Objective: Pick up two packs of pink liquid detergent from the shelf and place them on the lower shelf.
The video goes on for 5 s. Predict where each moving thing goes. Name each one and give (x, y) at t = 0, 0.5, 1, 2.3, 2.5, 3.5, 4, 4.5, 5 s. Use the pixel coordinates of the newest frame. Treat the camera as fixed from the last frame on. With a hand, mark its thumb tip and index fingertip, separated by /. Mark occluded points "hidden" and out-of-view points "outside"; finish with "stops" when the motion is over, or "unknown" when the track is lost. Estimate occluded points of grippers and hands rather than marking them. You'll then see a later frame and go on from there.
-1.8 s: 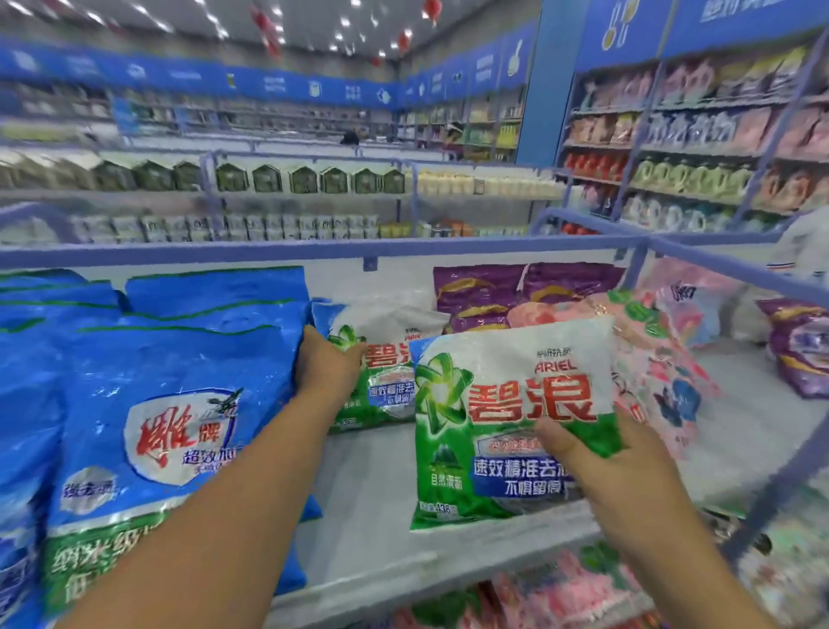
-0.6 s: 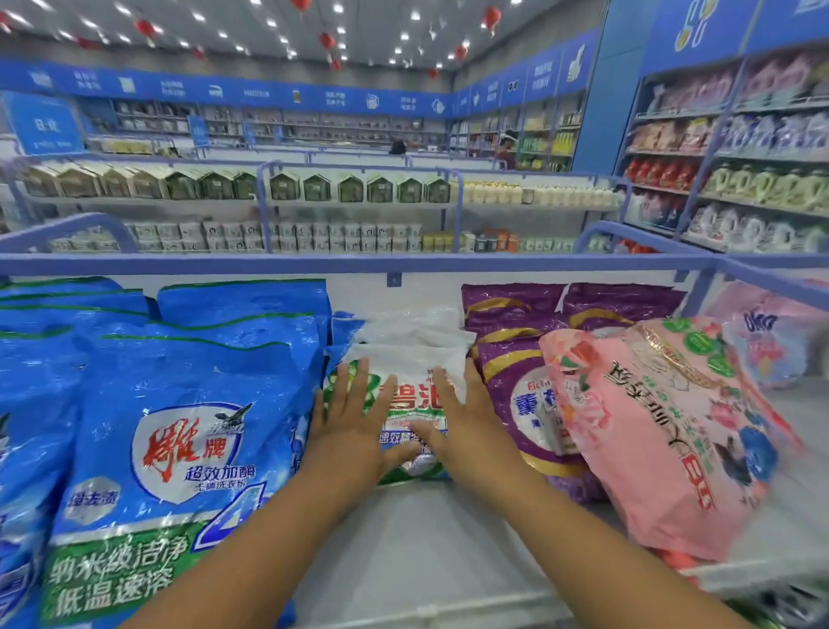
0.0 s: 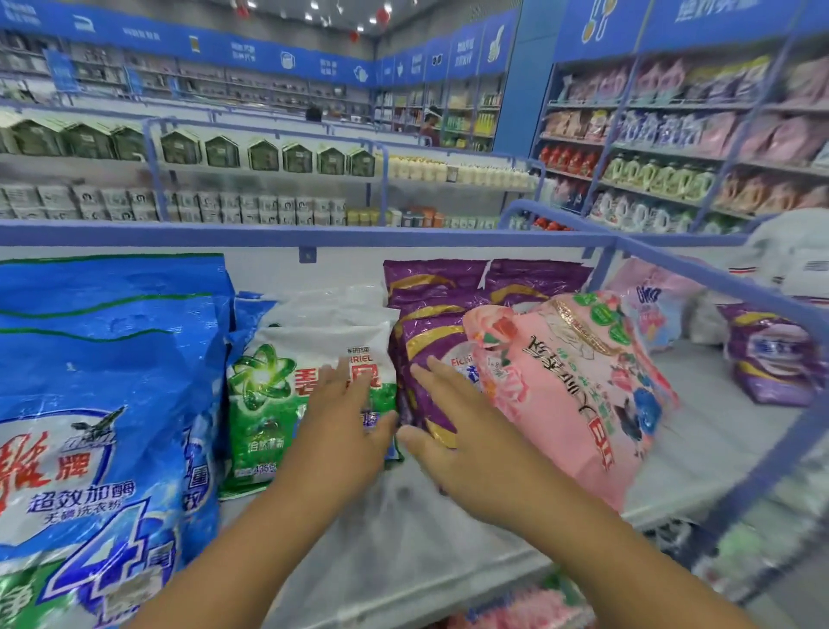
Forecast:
pink spouted detergent pouch: (570, 389) (641, 402) (633, 402) outside outside outside outside outside outside
left hand: (391, 408)/(369, 355) (606, 427)/(514, 409) (612, 426)/(542, 414) unknown
right hand: (398, 422)/(409, 355) (606, 394)/(601, 370) (612, 354)/(647, 345) unknown

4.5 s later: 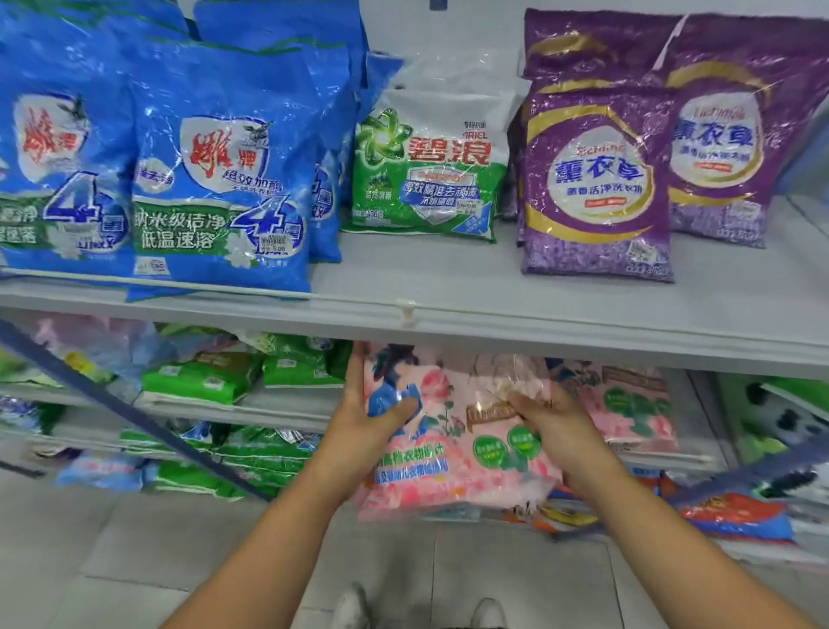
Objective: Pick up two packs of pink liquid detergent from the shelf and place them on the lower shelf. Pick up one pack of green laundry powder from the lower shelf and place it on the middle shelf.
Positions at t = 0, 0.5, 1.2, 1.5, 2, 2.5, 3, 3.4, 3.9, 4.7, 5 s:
pink spouted detergent pouch: (456, 421) (419, 386) (423, 386) (402, 384) (386, 378) stops
green and white White Cat powder bag: (295, 345) (295, 345) (295, 345) (295, 345) (295, 345) (273, 340) (222, 355) (198, 387) (205, 406) (184, 492) (103, 578)
left hand: (417, 399)/(376, 346) (408, 382)/(373, 346) (387, 381)/(380, 349) (333, 404)/(335, 385) (199, 389)/(206, 378) (182, 385)/(190, 382) (212, 355)/(228, 368) (189, 394)/(206, 391) (166, 418)/(184, 416) (141, 488)/(162, 468) (35, 562)/(65, 530)
right hand: (510, 397)/(507, 393) (429, 387)/(467, 363) (473, 383)/(477, 373) (420, 386)/(425, 374) (295, 335)/(317, 337) (303, 348)/(337, 345) (232, 375)/(229, 393) (216, 397)/(209, 408) (221, 379)/(287, 378) (201, 421)/(275, 382) (108, 482)/(201, 436)

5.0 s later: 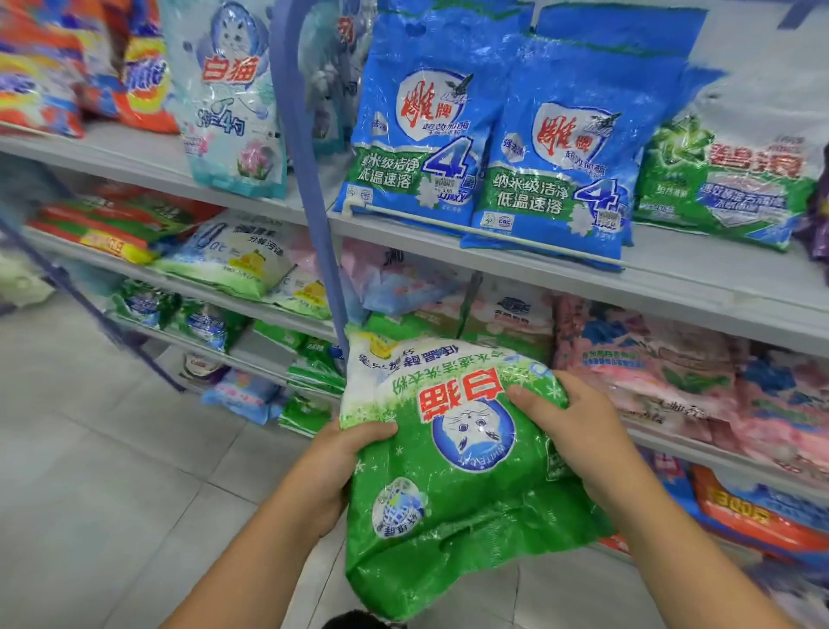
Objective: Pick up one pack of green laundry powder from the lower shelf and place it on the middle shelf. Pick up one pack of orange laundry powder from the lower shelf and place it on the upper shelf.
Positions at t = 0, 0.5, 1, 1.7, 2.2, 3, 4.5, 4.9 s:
green and white White Cat powder bag: (460, 460) (327, 465) (157, 394) (185, 267) (211, 270) (227, 272) (278, 272) (278, 272)
left hand: (397, 435)/(398, 419) (247, 459)/(255, 440) (57, 377)/(74, 363) (149, 272)/(154, 267) (188, 265)/(207, 274) (141, 233)/(149, 255) (77, 245)/(91, 241) (64, 217)/(68, 211)
right hand: (503, 382)/(518, 369) (341, 382)/(373, 359) (127, 311)/(219, 289) (178, 217)/(220, 217) (212, 311)/(219, 323) (226, 240)/(230, 245) (111, 235)/(136, 219) (100, 226)/(137, 222)

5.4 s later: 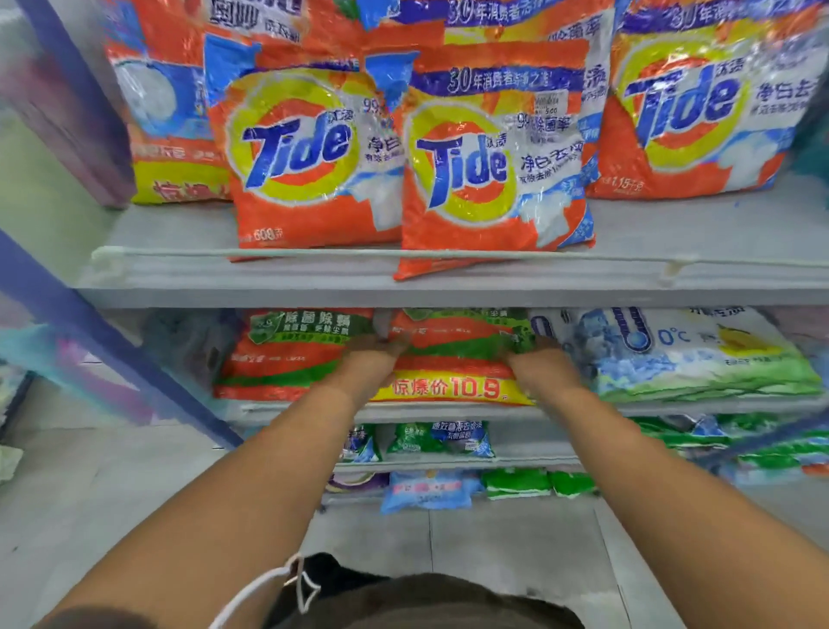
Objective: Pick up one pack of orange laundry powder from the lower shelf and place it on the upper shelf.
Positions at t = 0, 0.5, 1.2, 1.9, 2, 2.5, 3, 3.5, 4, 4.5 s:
orange and green OMO powder bag: (456, 337) (464, 380) (459, 394) (353, 390) (329, 378) (292, 353) (292, 361) stops
orange, blue and yellow OMO powder bag: (451, 385) (451, 385) (451, 385) (451, 385) (451, 385) (451, 385) (450, 350) (471, 360) (458, 444) (327, 575)
left hand: (410, 332)/(402, 351) (403, 406)/(392, 406) (416, 388)/(407, 380) (337, 369)/(323, 361) (315, 357)/(300, 332) (303, 353)/(251, 311) (406, 369)/(403, 353) (452, 349)/(434, 350) (414, 456)/(416, 441) (257, 583)/(267, 509)
right hand: (491, 349)/(521, 351) (504, 417)/(520, 410) (485, 382)/(489, 369) (401, 355)/(409, 350) (382, 347)/(391, 338) (316, 336)/(379, 288) (479, 343)/(498, 361) (486, 351)/(495, 344) (508, 427)/(520, 400) (409, 566)/(414, 501)

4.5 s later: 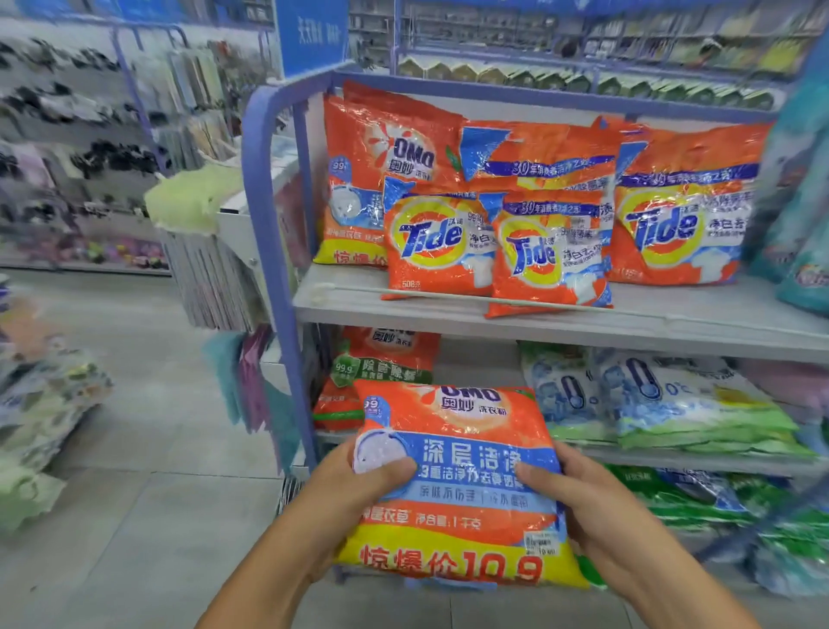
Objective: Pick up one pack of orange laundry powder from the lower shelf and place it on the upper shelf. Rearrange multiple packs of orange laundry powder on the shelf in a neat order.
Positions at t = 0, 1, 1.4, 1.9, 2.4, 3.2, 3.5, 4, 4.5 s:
orange, blue and yellow OMO powder bag: (460, 480) (402, 186) (402, 191) (404, 193) (406, 219) (402, 225) (399, 217) (396, 217) (385, 223)
small orange Tide powder bag: (551, 253) (551, 253) (551, 253) (547, 258) (623, 254) (635, 249) (635, 249) (635, 249) (630, 267)
left hand: (424, 472)/(412, 446) (429, 207)/(374, 144) (429, 215)/(387, 173) (430, 217)/(387, 176) (434, 231)/(378, 190) (355, 178)/(349, 181) (348, 166)/(315, 153) (413, 192)/(388, 154) (531, 243)/(540, 231)
right hand: (511, 478)/(505, 453) (429, 204)/(429, 191) (495, 164)/(493, 144) (487, 193)/(504, 209) (569, 184)/(581, 199) (438, 172)/(438, 172) (445, 147)/(441, 157) (490, 154)/(480, 168) (658, 234)/(664, 244)

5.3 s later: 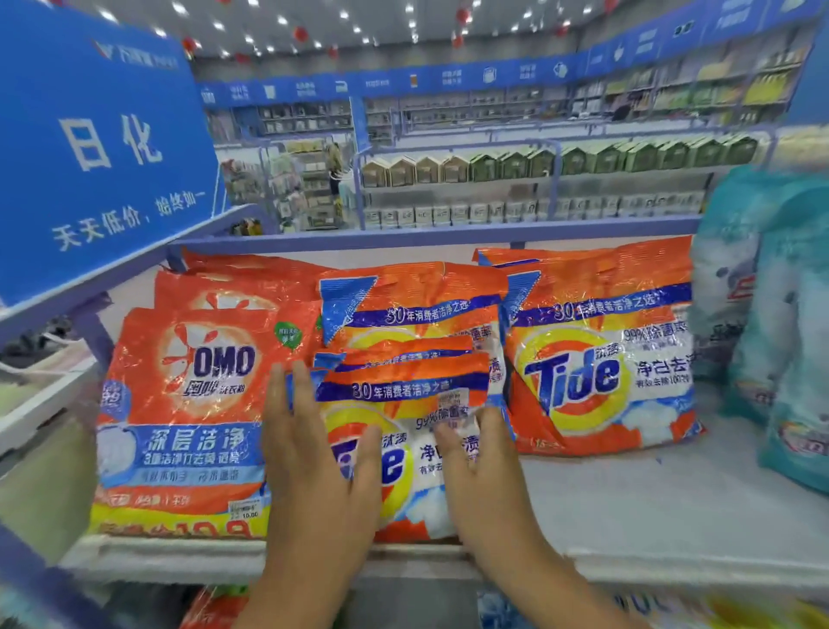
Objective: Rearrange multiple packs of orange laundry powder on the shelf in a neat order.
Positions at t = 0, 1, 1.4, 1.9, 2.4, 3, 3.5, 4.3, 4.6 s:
small orange Tide powder bag: (402, 447) (396, 446) (406, 453) (429, 447) (429, 447) (400, 456) (401, 405) (403, 381) (401, 383)
small orange Tide powder bag: (395, 353) (395, 353) (395, 353) (395, 353) (395, 353) (395, 353) (392, 334) (388, 305) (387, 303)
large orange Tide powder bag: (414, 311) (412, 304) (582, 322) (631, 409) (635, 396) (642, 395) stops
left hand: (379, 421)/(306, 358) (448, 419)/(413, 373) (463, 423)/(433, 381) (607, 419)/(536, 381) (629, 433)/(558, 362) (360, 441)/(338, 425) (361, 355)/(359, 347) (372, 337)/(360, 345) (349, 318)/(358, 318)
right hand: (437, 424)/(448, 420) (489, 312)/(480, 336) (676, 300)/(661, 294) (737, 380)/(719, 396) (723, 373)/(730, 372) (445, 403)/(441, 394) (456, 344)/(447, 346) (445, 348)/(468, 334) (471, 316)/(461, 321)

